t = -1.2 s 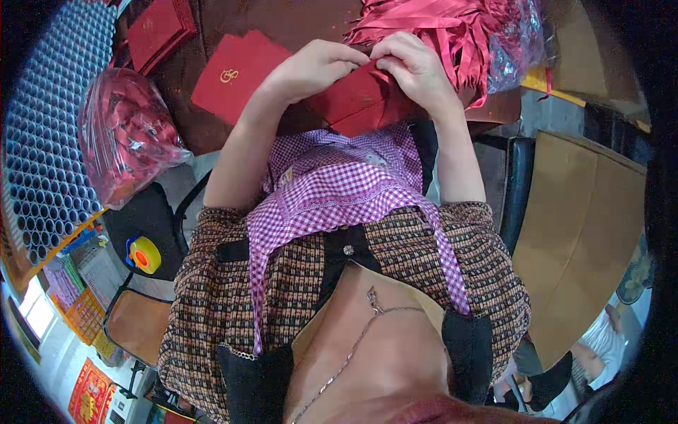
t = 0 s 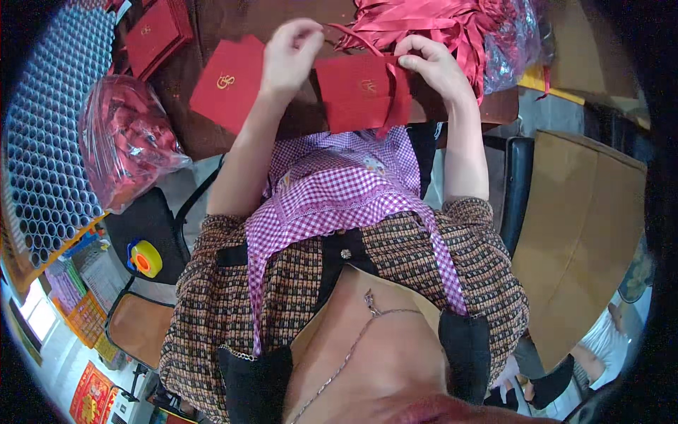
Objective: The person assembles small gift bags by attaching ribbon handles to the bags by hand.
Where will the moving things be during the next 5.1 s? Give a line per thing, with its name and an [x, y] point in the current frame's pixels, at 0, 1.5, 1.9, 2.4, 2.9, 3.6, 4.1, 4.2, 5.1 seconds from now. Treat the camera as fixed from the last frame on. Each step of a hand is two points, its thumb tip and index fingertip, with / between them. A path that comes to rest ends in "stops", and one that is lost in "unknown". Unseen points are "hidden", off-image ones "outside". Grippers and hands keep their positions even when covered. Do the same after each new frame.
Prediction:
red paper gift bag with gold logo: [362, 92] [369, 70] [370, 70] [371, 75] [370, 76] [372, 66] [373, 59] [374, 57] [370, 93]
red satin ribbon handle: [390, 70] [383, 58] [402, 54] [401, 50] [380, 50] [384, 41] [388, 44] [390, 45] [354, 70]
left hand: [318, 37]/[315, 31] [328, 65]/[327, 57] [327, 71]/[326, 55] [333, 75]/[336, 60] [339, 73]/[339, 59] [342, 72]/[341, 57] [343, 72]/[344, 58] [345, 74]/[350, 60] [342, 77]/[351, 66]
right hand: [402, 61]/[397, 56] [418, 113]/[427, 102] [465, 81]/[467, 74] [476, 58]/[466, 42] [388, 73]/[379, 63] [358, 70]/[365, 61] [354, 74]/[354, 70] [356, 76]/[354, 72] [363, 80]/[357, 56]

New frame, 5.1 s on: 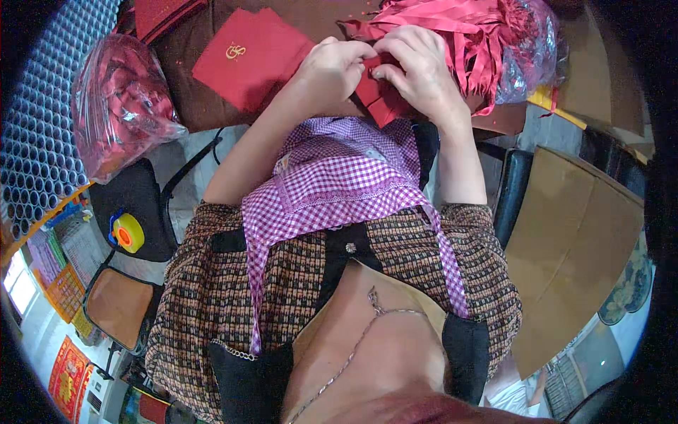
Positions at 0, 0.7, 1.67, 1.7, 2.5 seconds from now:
red paper gift bag with gold logo: [386, 85] [388, 106] [379, 104] [380, 104] [357, 101]
red satin ribbon handle: [373, 59] [383, 91] [363, 60] [363, 60] [374, 66]
left hand: [360, 64]/[370, 55] [365, 78]/[365, 72] [313, 23]/[323, 24] [313, 23]/[323, 24] [347, 73]/[360, 72]
right hand: [381, 70]/[379, 45] [394, 84]/[393, 72] [399, 93]/[397, 83] [399, 92]/[397, 83] [386, 47]/[382, 47]

